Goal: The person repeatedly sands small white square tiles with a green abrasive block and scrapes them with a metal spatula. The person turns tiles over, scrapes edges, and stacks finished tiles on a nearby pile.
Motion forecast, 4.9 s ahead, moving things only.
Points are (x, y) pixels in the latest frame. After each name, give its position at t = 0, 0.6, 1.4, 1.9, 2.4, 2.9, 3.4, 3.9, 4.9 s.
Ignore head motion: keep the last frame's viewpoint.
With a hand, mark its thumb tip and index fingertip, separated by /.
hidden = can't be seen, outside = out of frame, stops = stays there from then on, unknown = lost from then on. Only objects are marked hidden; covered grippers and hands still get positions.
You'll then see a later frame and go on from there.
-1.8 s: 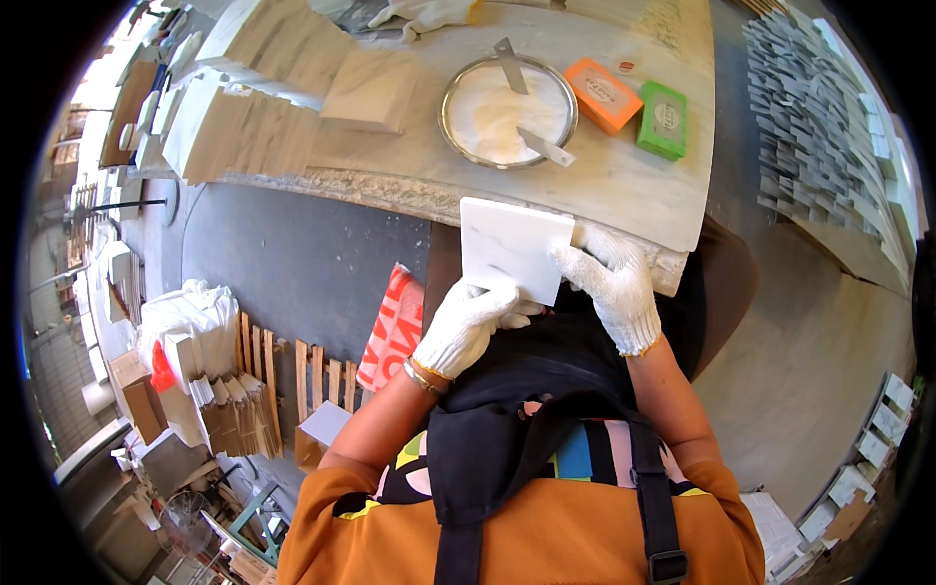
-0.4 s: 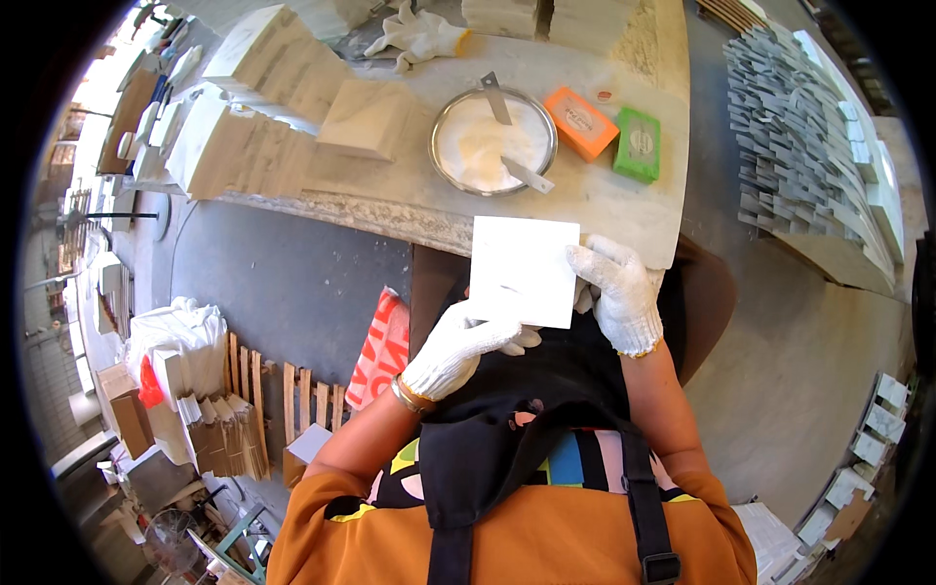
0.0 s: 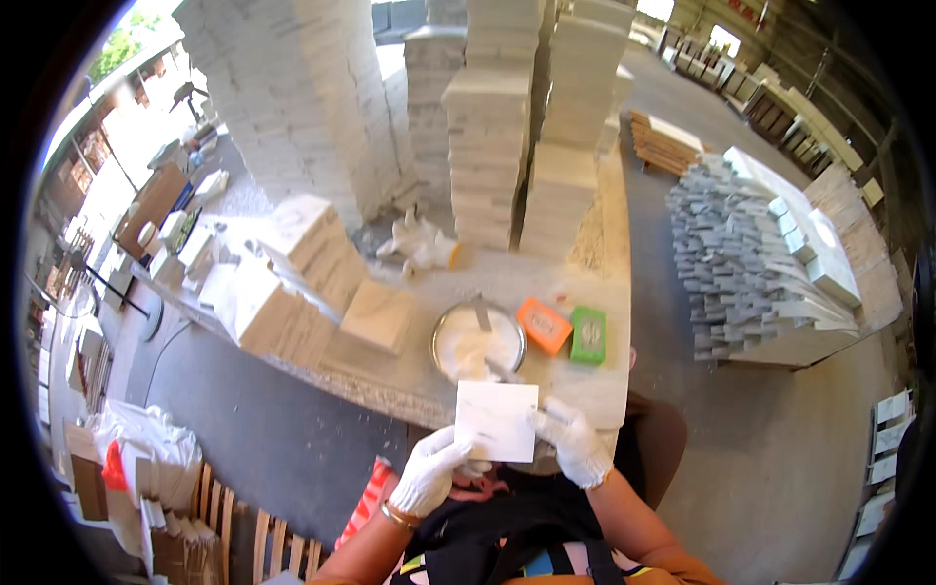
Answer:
white marble tile with faint marks: (496, 421) (609, 183) (583, 161) (575, 159) (584, 163) stops
white marble tile with dark branching veins: (377, 313) (377, 313) (377, 313) (377, 313) (377, 313) (377, 313) (393, 303) (492, 374) (521, 401)
left hand: (467, 444)/(481, 436) (438, 418)/(451, 393) (400, 422)/(410, 407) (397, 419)/(405, 404) (387, 413)/(395, 397) (419, 339)/(359, 303) (416, 332)/(354, 293) (497, 428)/(435, 365) (460, 406)/(478, 384)
right hand: (533, 413)/(521, 404) (640, 188)/(625, 184) (614, 145)/(623, 152) (552, 178)/(574, 148) (558, 175)/(579, 147) (576, 204)/(600, 165) (540, 327)/(548, 293) (519, 380)/(506, 369) (562, 406)/(545, 393)

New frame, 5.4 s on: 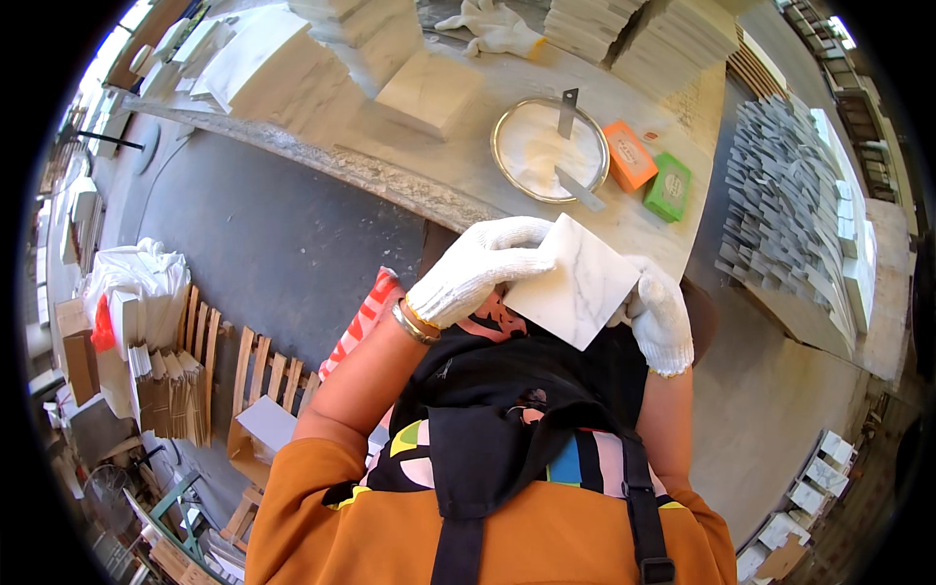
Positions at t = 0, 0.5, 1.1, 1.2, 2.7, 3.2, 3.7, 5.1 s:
white marble tile with dark branching veins: (572, 281) (576, 282) (598, 277) (598, 277) hidden outside stops
white marble tile with one thin vein: (430, 88) (430, 88) (430, 88) (430, 88) (430, 88) (430, 88) (430, 88) (491, 119)
left hand: (552, 258)/(563, 242) (524, 222)/(552, 228) (536, 245)/(561, 248) (538, 244)/(562, 248) (453, 216)/(481, 208) (429, 213)/(458, 205) (396, 185)/(404, 167) (500, 179)/(413, 81)
right hand: (645, 278)/(606, 276) (621, 282)/(604, 276) (638, 283)/(623, 273) (638, 283)/(623, 274) unknown

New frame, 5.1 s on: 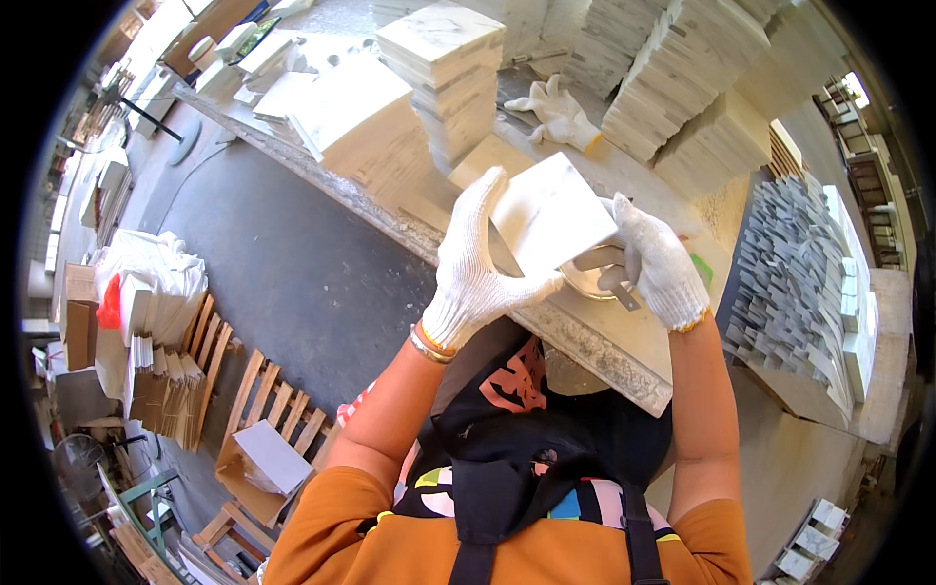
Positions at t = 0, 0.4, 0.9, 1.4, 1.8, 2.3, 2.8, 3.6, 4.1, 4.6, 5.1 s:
white marble tile with one thin vein: (551, 215) (573, 259) (586, 301) (586, 312) (598, 318) (608, 335) (609, 365) (578, 358) (560, 328) (548, 304) (553, 298)
flat metal scraper blade: (617, 285) (617, 285) (617, 285) (617, 285) (617, 285) (617, 285) (617, 285) (613, 273) (626, 279) (626, 281) (625, 326)
left hand: (557, 276)/(494, 172) (550, 314)/(505, 211) (552, 312)/(554, 262) (551, 313)/(561, 269) (551, 298)/(569, 278) (569, 309)/(588, 293) (583, 357)/(591, 338) (558, 360)/(562, 341) (529, 332)/(537, 320) (515, 314)/(523, 298) (522, 310)/(529, 291)
right hand: (616, 209)/(589, 214) (616, 266)/(591, 255) (629, 297)/(607, 295) (635, 293)/(610, 289) (648, 314)/(630, 298) (657, 339)/(639, 323) (653, 341)/(634, 335) (617, 284)/(615, 267) (644, 285)/(640, 269) (643, 284)/(634, 276) (647, 338)/(639, 323)

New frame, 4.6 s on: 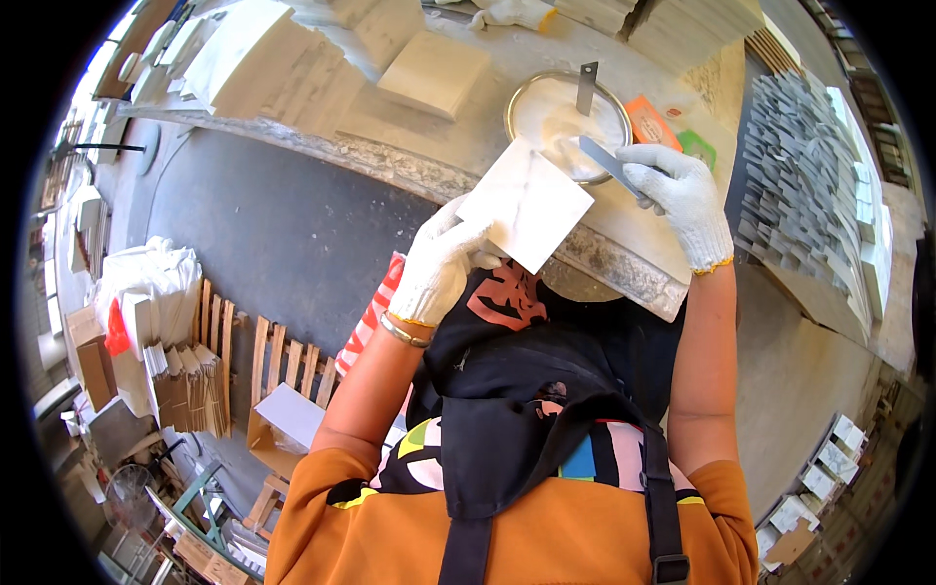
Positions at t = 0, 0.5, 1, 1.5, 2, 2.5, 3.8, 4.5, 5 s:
white marble tile with one thin vein: (526, 203) (534, 196) (541, 195) (539, 195) (589, 247) (621, 227) stops
flat metal scraper blade: (611, 165) (617, 216) (600, 229) (614, 216) (633, 158) (662, 258) (656, 269) (612, 164) (612, 164)
left hand: (482, 218)/(493, 200) (487, 212)/(497, 190) (495, 209)/(503, 190) (493, 207)/(500, 190) (550, 253)/(557, 238) (595, 244)/(591, 219) (596, 259)/(564, 203) stops
right hand: (632, 167)/(621, 159) (645, 229)/(633, 213) (630, 245)/(621, 226) (641, 231)/(632, 213) (660, 174)/(653, 156) (675, 273)/(669, 257) (660, 293)/(659, 267) (626, 152)/(628, 140) (679, 114)/(688, 104)

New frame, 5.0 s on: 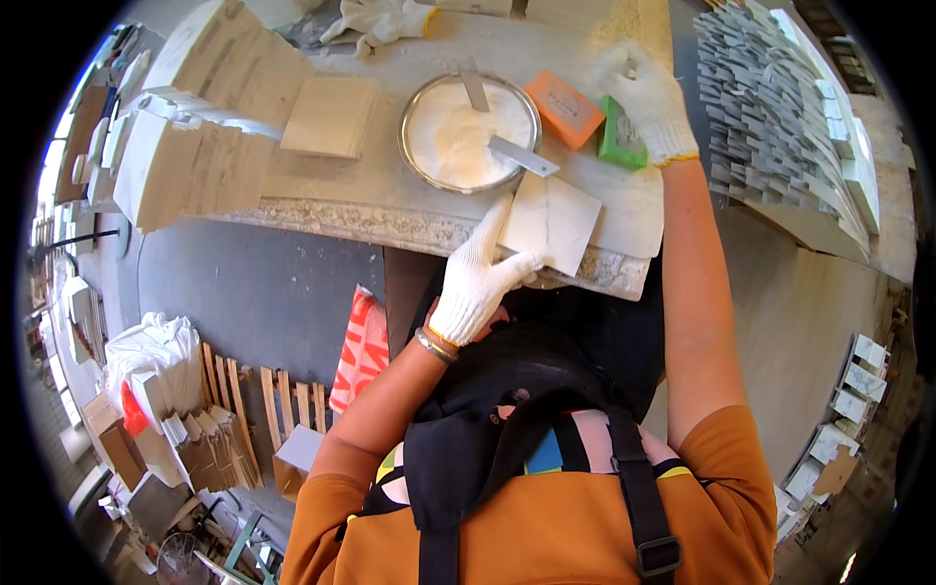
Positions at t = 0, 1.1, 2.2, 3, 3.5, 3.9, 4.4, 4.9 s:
white marble tile with one thin vein: (550, 222) (550, 222) (550, 222) (550, 222) (555, 233) (474, 252) (395, 163) (410, 137)
flat metal scraper blade: (524, 156) (524, 156) (524, 156) (524, 156) (524, 156) (515, 144) (518, 156) (497, 123)
small clear glue bottle with red label: (603, 70) (609, 251) (633, 228) (583, 54) stops
left hand: (540, 259)/(502, 205) (534, 258)/(498, 204) (534, 255)/(502, 204) (537, 247)/(508, 210) (535, 250)/(522, 213) (446, 284)/(420, 221) (385, 192)/(349, 148) (402, 171)/(354, 120)
right hand: (596, 77)/(606, 62) (607, 269)/(610, 244) (630, 242)/(632, 217) (572, 70)/(588, 57) (611, 110)/(610, 89) (516, 154)/(525, 140) (527, 150)/(518, 145) (528, 133)/(521, 115)

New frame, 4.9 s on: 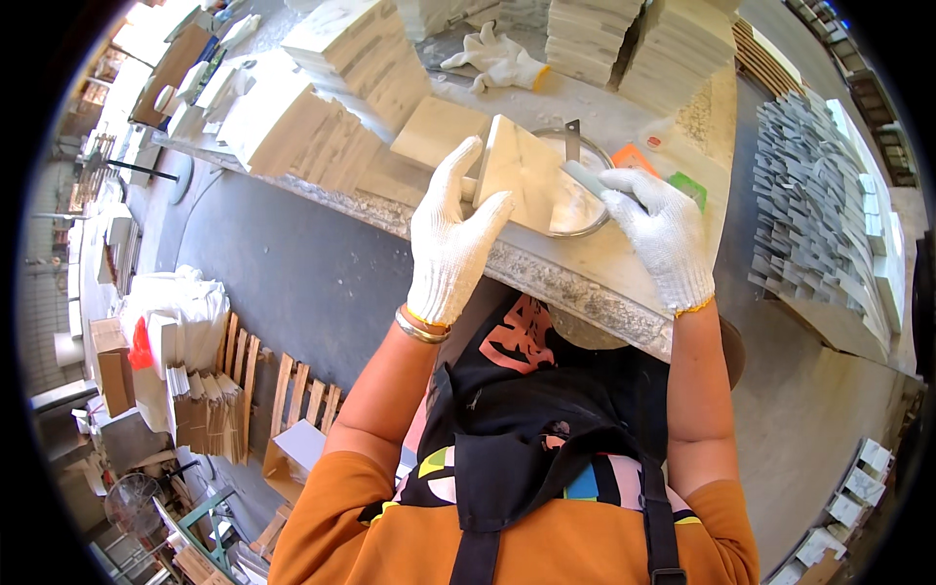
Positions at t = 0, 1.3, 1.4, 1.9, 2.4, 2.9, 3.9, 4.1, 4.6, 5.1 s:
white marble tile with one thin vein: (519, 174) (666, 291) stops
flat metal scraper blade: (591, 181) (684, 310) (684, 310) (682, 316) (655, 306) (672, 308) (644, 312) (651, 324) (617, 317) (677, 326)
left hand: (504, 200)/(471, 145) (625, 303)/(632, 256) (625, 303)/(632, 256) (621, 309)/(633, 254) (621, 310)/(633, 256) (623, 309)/(634, 256) (612, 306)/(630, 254) (604, 302)/(624, 251) (622, 346)/(615, 333) (598, 288)/(597, 289)
right hand: (612, 196)/(608, 179) (677, 336)/(691, 304) (677, 336)/(690, 304) (677, 339)/(685, 301) (655, 330)/(657, 295) (672, 329)/(673, 295) (653, 338)/(651, 309) (658, 348)/(658, 317) (615, 360)/(626, 312) (671, 357)/(681, 323)

